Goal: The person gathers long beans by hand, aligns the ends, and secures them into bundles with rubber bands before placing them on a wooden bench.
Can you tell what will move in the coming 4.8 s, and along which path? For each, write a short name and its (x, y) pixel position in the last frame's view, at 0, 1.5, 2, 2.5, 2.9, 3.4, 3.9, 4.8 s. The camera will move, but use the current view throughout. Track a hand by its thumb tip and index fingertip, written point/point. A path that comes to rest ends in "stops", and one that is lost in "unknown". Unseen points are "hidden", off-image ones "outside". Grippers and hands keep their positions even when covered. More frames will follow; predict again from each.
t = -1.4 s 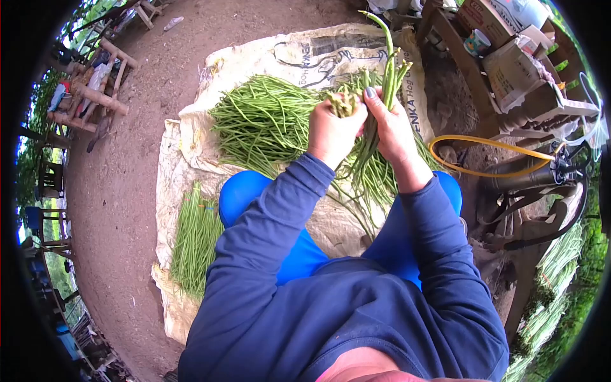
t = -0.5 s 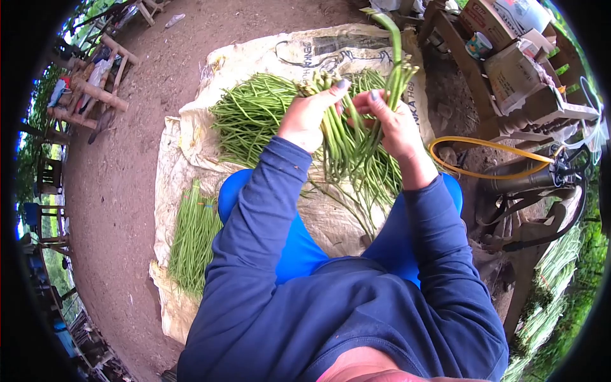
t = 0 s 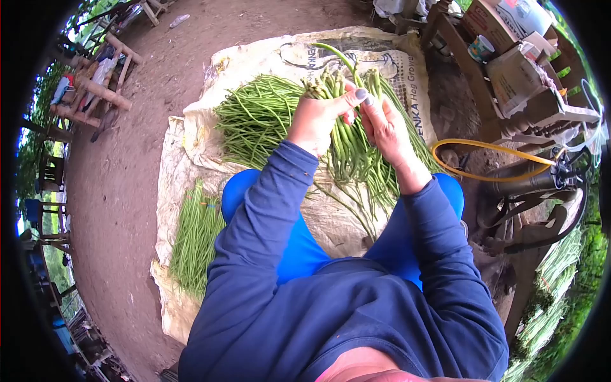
bundle of long green beans: (342, 124) (302, 173) (332, 162) (330, 162) (323, 152) (336, 148) (354, 190) (380, 178)
left hand: (357, 91)/(357, 89) (329, 157)/(329, 151) (361, 165)/(359, 141) (360, 162)/(357, 150) (343, 118)/(344, 119) (366, 148)/(356, 140) (377, 179)/(376, 154) (401, 185)/(392, 189)
right hand: (368, 97)/(364, 110) (426, 22)/(452, 23) (264, 145)/(261, 72) (340, 131)/(336, 126) (335, 139)/(339, 95) (323, 194)/(314, 143) (357, 140)/(355, 144) (445, 232)/(445, 234)

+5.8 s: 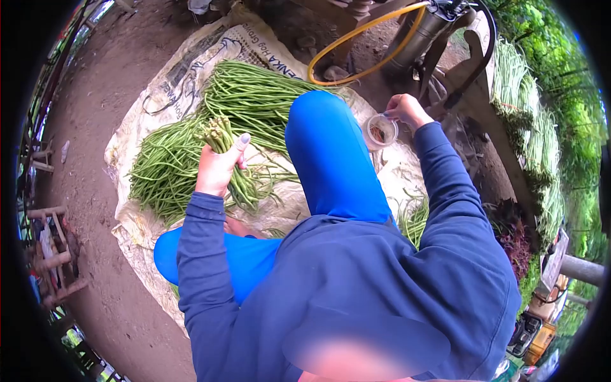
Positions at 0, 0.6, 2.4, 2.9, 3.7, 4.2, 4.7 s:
bundle of long green beans: (227, 153) (247, 146) (237, 105) (256, 128) (280, 114) (225, 63) (135, 324)
blue rubber band: hidden hidden hidden (242, 102) (220, 77) (197, 51) hidden
left hand: (247, 136)/(241, 149) (257, 141)/(253, 149) (188, 155)/(180, 141) (173, 132)/(206, 127) (200, 121)/(239, 124) (165, 197)/(139, 180) (125, 361)/(106, 357)
right hand: (388, 115)/(389, 112) (368, 76)/(364, 63) (184, 204)/(156, 200) (193, 120)/(180, 85) (157, 143)/(152, 90) (60, 199)/(44, 178) (136, 109)/(132, 102)

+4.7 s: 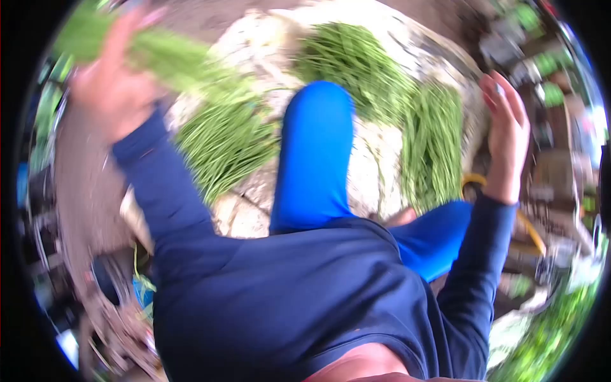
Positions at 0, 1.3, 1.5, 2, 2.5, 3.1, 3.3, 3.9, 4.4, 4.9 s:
bundle of long green beans: (167, 57) (239, 107) stops
bundle of long green beans: hidden hidden hidden (452, 160) (467, 156) (497, 143) (510, 143) (450, 113) (465, 129) (477, 120)
left hand: (152, 50)/(154, 13) (433, 113)/(436, 98) (433, 116)/(437, 100) (432, 119)/(436, 105) (432, 118)/(435, 104) (431, 124)/(428, 111) (439, 132)/(430, 117) (462, 91)/(455, 94) (469, 151)/(465, 149) (457, 75)/(461, 83)
right hand: (500, 90)/(496, 76) (453, 142)/(464, 148) (450, 140)/(460, 147) (450, 145)/(455, 150) (464, 138)/(466, 139) (489, 135)/(491, 136) (504, 135)/(507, 136) (442, 131)/(457, 119) (480, 108)/(473, 101) (480, 106)/(473, 101)

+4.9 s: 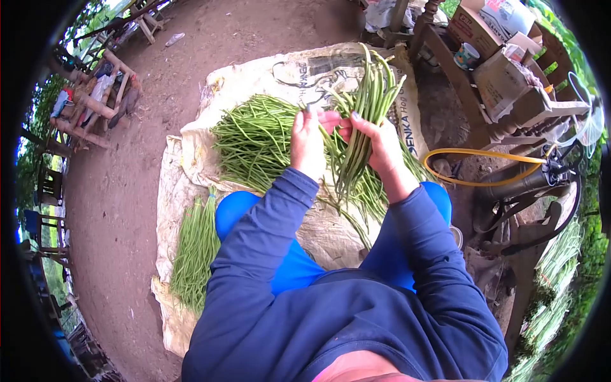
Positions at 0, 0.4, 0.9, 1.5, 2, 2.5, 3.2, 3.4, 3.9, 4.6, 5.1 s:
bundle of long green beans: (365, 129) (368, 135) (369, 131) (360, 138) (359, 138) (363, 139) (355, 138) (352, 138) (345, 142) (332, 146) (328, 149)
left hand: (313, 107)/(324, 109) (346, 109)/(345, 113) (346, 110)/(340, 116) (324, 99)/(324, 96) (321, 94)/(329, 110) (310, 88)/(315, 96) (346, 106)/(342, 107) (330, 97)/(334, 100) (347, 110)/(350, 115) (329, 102)/(334, 110) (343, 111)/(344, 115)
right hand: (355, 114)/(350, 113) (367, 114)/(357, 119) (367, 112)/(362, 112) (355, 123)/(352, 118) (353, 125)/(349, 121) (357, 119)/(350, 121) (348, 128)/(349, 121) (360, 117)/(351, 118) (355, 121)/(346, 123) (349, 130)/(340, 135) (345, 135)/(340, 145)

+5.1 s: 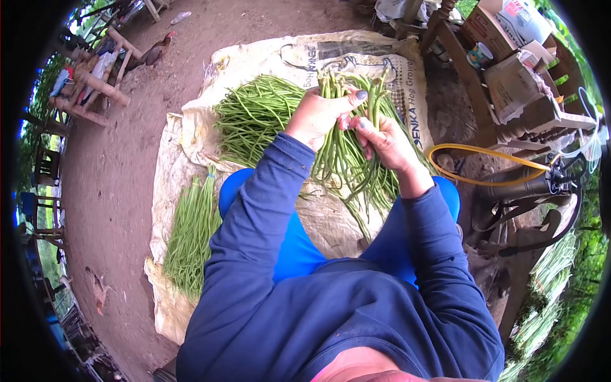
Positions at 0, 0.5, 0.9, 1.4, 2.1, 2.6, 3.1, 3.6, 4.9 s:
bundle of long green beans: (342, 132) (341, 128) (338, 124) (334, 132) (298, 160) (327, 183) (354, 204) (299, 186) (346, 167)
single long green bean: hidden hidden (383, 101) (371, 123) (437, 81) (108, 287) (113, 198) (470, 130) hidden
left hand: (362, 94)/(361, 99) (356, 90)/(355, 102) (352, 87)/(354, 92) (340, 90)/(340, 106) (309, 144)/(317, 154) (344, 184)/(343, 178) (365, 197)/(367, 190) (318, 161)/(321, 158) (370, 172)/(365, 159)
right hand: (360, 118)/(354, 129) (389, 97)/(375, 113) (365, 110)/(361, 119) (358, 119)/(358, 137) (453, 44)/(446, 45) (118, 307)/(119, 315) (115, 221)/(106, 215) (492, 54)/(497, 37) (319, 94)/(298, 65)

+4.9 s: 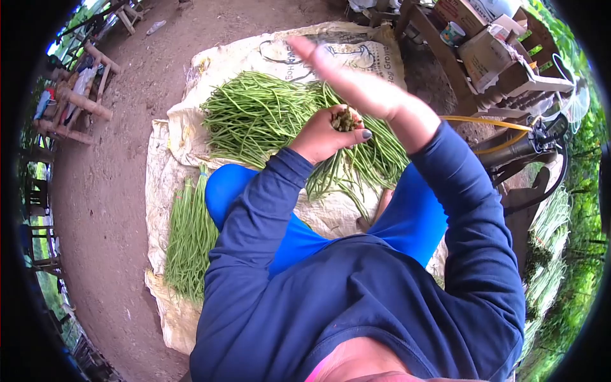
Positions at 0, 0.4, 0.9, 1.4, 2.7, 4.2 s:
bundle of long green beans: (344, 134) (336, 137) (338, 124) (352, 126) (356, 135) (387, 151)
left hand: (366, 135)/(360, 125) (355, 106)/(351, 95) (361, 132)/(364, 118) (366, 125)/(360, 132) (369, 130)/(369, 131) (395, 158)/(398, 150)
right hand: (323, 56)/(295, 42) (364, 62)/(332, 65) (332, 148)/(324, 137) (455, 160)/(452, 155) (429, 201)/(426, 200) (404, 173)/(396, 91)

